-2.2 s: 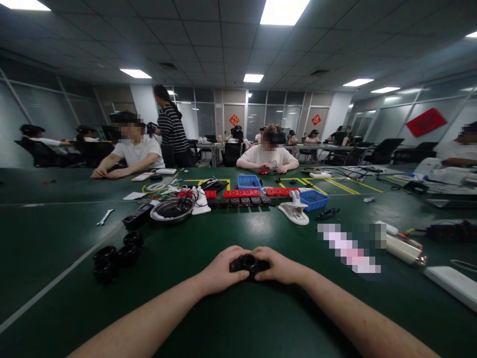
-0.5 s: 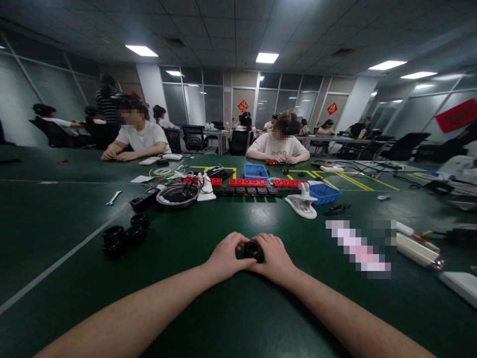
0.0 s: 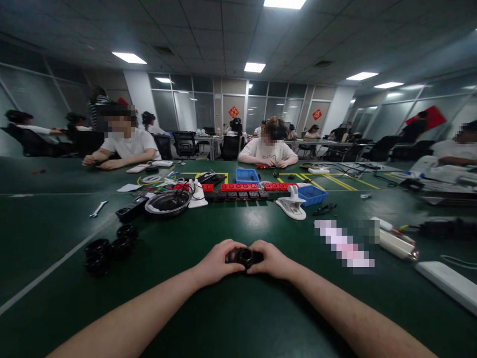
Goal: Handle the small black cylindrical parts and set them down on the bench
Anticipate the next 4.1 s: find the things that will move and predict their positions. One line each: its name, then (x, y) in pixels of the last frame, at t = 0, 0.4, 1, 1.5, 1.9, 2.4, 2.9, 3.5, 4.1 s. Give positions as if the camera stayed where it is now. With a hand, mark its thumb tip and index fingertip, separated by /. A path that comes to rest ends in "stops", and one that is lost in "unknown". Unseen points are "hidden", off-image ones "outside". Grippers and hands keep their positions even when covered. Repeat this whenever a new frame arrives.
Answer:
right hand: (246, 275)/(247, 259) (245, 278)/(240, 249) (244, 275)/(250, 259) (248, 276)/(240, 258) (245, 283)/(249, 263) (250, 279)/(241, 261) (246, 279)/(251, 261) (252, 271)/(245, 260) (240, 267)/(248, 259)

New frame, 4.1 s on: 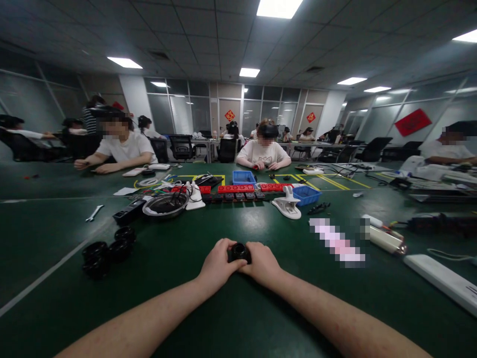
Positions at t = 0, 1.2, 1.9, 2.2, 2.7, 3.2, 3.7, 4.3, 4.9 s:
small black cylindrical part: (239, 253) (240, 254) (241, 255) (241, 257) stops
left hand: (242, 261)/(237, 249) (242, 261)/(240, 247) (242, 263)/(239, 249) (243, 267)/(244, 253) (245, 270)/(246, 255) (245, 270)/(242, 254) (248, 274)/(245, 257) (242, 269)/(243, 254) (244, 269)/(240, 254)
right hand: (238, 265)/(246, 257) (237, 267)/(242, 250) (239, 269)/(247, 258) (243, 278)/(238, 255) (251, 275)/(244, 266) (238, 280)/(242, 256) (251, 278)/(248, 268) (244, 280)/(238, 257) (240, 279)/(248, 262)

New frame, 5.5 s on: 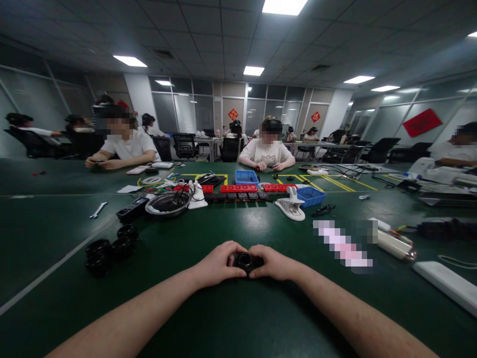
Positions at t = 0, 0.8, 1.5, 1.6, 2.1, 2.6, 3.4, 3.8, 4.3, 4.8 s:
right hand: (251, 278)/(248, 267) (247, 281)/(242, 261) (239, 277)/(251, 263) (239, 277)/(247, 258) (250, 279)/(248, 267) (240, 280)/(246, 258) (240, 272)/(251, 265) (251, 274)/(244, 263) (240, 279)/(250, 262) (251, 279)/(248, 267)

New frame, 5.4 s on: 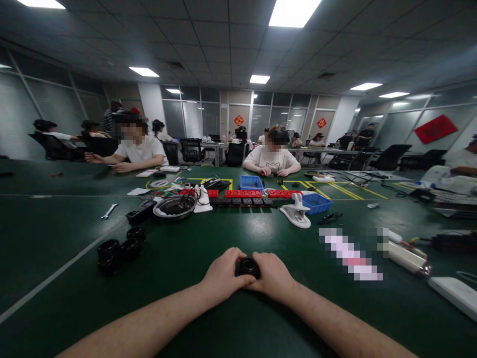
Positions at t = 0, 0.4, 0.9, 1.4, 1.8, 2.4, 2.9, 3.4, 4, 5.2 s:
right hand: (244, 284)/(254, 270) (255, 287)/(249, 273) (246, 279)/(253, 267) (256, 286)/(252, 273) (244, 281)/(254, 271) (256, 281)/(251, 272) (245, 279)/(254, 271) (255, 283)/(249, 271) (242, 278)/(252, 264) (244, 286)/(245, 253)

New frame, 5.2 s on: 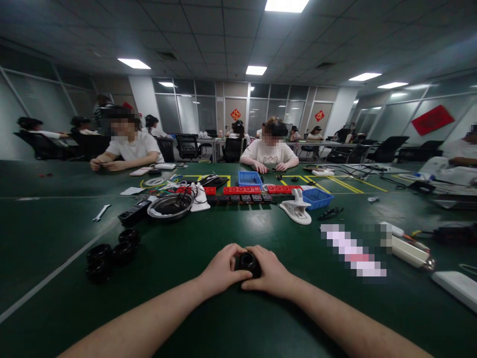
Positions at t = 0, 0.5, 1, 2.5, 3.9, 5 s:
right hand: (244, 290)/(244, 254) (252, 284)/(253, 268) (245, 286)/(243, 263) (242, 286)/(252, 268) (249, 284)/(244, 266) (255, 286)/(252, 271)

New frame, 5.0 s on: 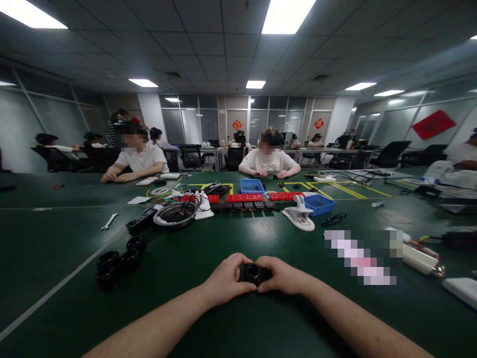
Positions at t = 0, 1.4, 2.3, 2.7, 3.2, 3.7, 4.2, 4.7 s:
right hand: (260, 293)/(256, 278) (248, 284)/(254, 263) (248, 290)/(257, 274) (261, 288)/(255, 277) (250, 290)/(258, 271) (262, 293)/(258, 278) (256, 297)/(251, 271) (253, 290)/(258, 276)

